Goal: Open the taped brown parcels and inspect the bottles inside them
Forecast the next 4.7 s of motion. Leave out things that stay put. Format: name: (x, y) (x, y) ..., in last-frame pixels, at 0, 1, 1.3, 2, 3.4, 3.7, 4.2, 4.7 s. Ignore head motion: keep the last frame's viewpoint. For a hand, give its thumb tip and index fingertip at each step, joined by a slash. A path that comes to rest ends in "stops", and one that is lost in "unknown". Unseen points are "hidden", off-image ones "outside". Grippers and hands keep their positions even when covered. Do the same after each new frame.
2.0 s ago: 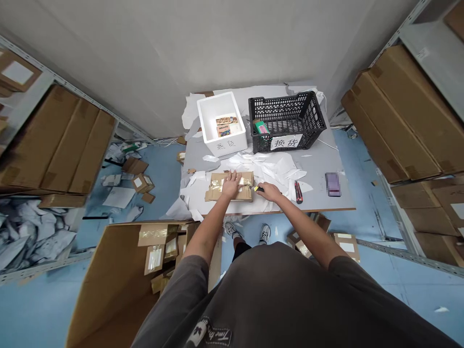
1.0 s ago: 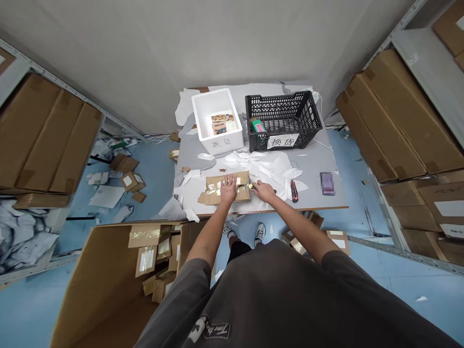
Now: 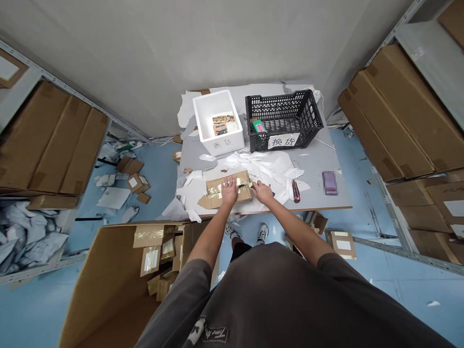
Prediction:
yellow and black utility knife: (254, 186) (252, 189) (253, 186) (253, 182) (275, 191) (280, 192) stops
left hand: (239, 186)/(236, 178) (238, 186)/(236, 177) (237, 185)/(235, 177) (237, 186)/(235, 178) (237, 186)/(234, 177) (237, 186)/(234, 176) (240, 185)/(241, 175) (240, 174)/(242, 173)
right hand: (253, 189)/(255, 186) (250, 190)/(251, 186) (252, 188)/(253, 185) (252, 185)/(254, 182) (278, 181)/(275, 186) (285, 182)/(281, 187) (247, 190)/(249, 189) (248, 190)/(248, 189)

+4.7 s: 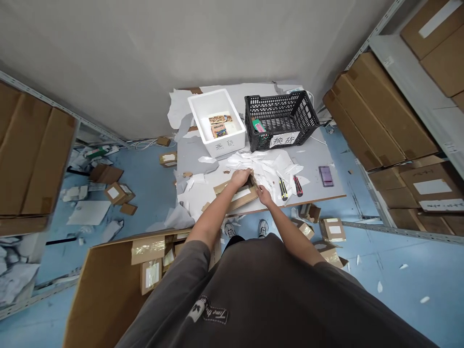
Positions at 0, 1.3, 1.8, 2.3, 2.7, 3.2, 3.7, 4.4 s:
taped brown cardboard parcel: (236, 192) (226, 192) (222, 194) (215, 193) (215, 194) (217, 192) (217, 190) (211, 189)
green and pink product box: hidden (211, 195) (211, 195) (211, 195) (211, 195) (201, 199) (206, 194) (187, 195)
left hand: (248, 174)/(249, 173) (226, 201)/(225, 203) (230, 218)/(231, 205) (222, 211)/(220, 197) (228, 216)/(221, 206) (228, 213)/(225, 213) (226, 213)/(225, 211) (217, 211)/(212, 207)
right hand: (257, 189)/(255, 188) (243, 184)/(246, 183) (241, 184)/(243, 189) (231, 183)/(234, 186) (232, 183)/(233, 186) (218, 192)/(219, 187) (217, 201)/(224, 188) (208, 195)/(215, 181)

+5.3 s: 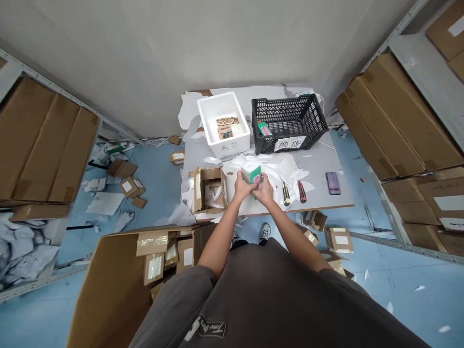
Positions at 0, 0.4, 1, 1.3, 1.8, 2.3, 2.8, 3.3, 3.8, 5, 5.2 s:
green and pink product box: (252, 177) (254, 183) (250, 189) (249, 189) (250, 189) (249, 189) (251, 190) (248, 187) stops
left hand: (256, 183)/(246, 171) (257, 190)/(248, 181) (253, 196)/(245, 180) (251, 196)/(251, 182) (254, 195)/(246, 181) (246, 197)/(251, 180) (251, 196)/(253, 184) (243, 183)/(247, 180) (244, 186)/(246, 182) (250, 197)/(248, 183) (250, 196)/(246, 181)
right hand: (251, 188)/(260, 173) (263, 199)/(267, 183) (253, 197)/(251, 182) (251, 196)/(249, 184) (251, 197)/(251, 184) (250, 198)/(248, 182) (252, 196)/(250, 183) (249, 195)/(248, 180) (245, 192)/(248, 183) (245, 196)/(247, 187) (247, 189)/(249, 184)

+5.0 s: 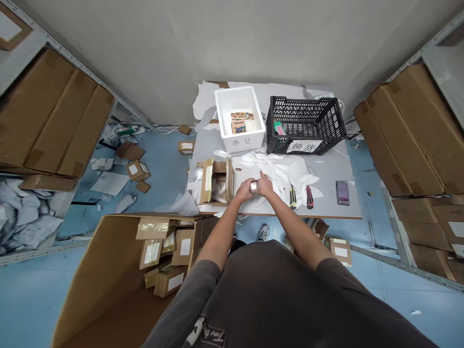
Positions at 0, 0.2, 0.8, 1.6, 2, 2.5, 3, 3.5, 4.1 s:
pink bottle: (254, 186) (256, 181) (269, 177) (262, 172) (258, 170) (261, 170) (262, 174) (259, 175) (261, 183)
left hand: (256, 195)/(256, 181) (257, 195)/(254, 179) (262, 194)/(260, 165) (265, 199)/(250, 162) (263, 200)/(245, 159) (266, 202)/(250, 160) (267, 207)/(251, 162) (268, 209)/(248, 160) (262, 208)/(252, 164)
right hand: (252, 194)/(255, 185) (256, 188)/(259, 182) (274, 166)/(277, 155) (261, 192)/(269, 151) (256, 194)/(267, 153) (254, 195)/(266, 156) (255, 200)/(269, 160) stops

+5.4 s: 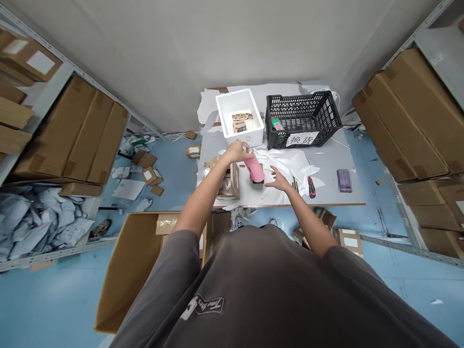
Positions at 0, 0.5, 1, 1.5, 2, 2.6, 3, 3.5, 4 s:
green and pink product box: (257, 184) (256, 182) (258, 178) (258, 180) (259, 181) (259, 180) (260, 182) (262, 175) (279, 132)
pink bottle: (254, 167) (255, 174) (258, 176) (258, 178) hidden hidden hidden hidden hidden
left hand: (252, 156)/(249, 155) (255, 168)/(253, 162) (262, 178)/(259, 173) (252, 178)/(249, 173) (256, 183)/(256, 174) (256, 186)/(258, 182) (257, 187)/(251, 175) (260, 176)/(254, 170) (280, 129)/(271, 125)
right hand: (264, 186)/(268, 166) (254, 186)/(257, 172) (257, 185)/(259, 174) (258, 186)/(258, 172) (262, 188)/(260, 177) (261, 183)/(259, 182) (261, 188)/(262, 174) (257, 178)/(259, 169) (279, 130)/(284, 121)

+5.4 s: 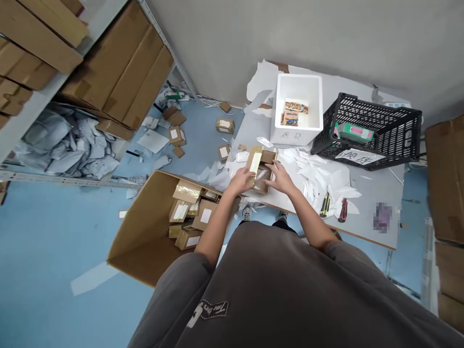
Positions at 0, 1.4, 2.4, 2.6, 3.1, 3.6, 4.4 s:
taped brown cardboard parcel: (261, 169) (434, 292) hidden hidden hidden hidden hidden
taped brown parcel with white label: (187, 191) (187, 191) (187, 191) (187, 191) (187, 191) (188, 189) (204, 195)
left hand: (253, 186)/(256, 174) (384, 278)/(387, 279) (261, 232)/(254, 216) (203, 241)/(190, 230) (168, 233)/(151, 224) (192, 193)/(178, 187) (214, 215)/(212, 205)
right hand: (263, 181)/(263, 165) (395, 303)/(427, 305) (295, 229)/(300, 209) (234, 226)/(230, 205) (170, 219)/(149, 205) (191, 199)/(177, 186) (205, 207)/(205, 191)

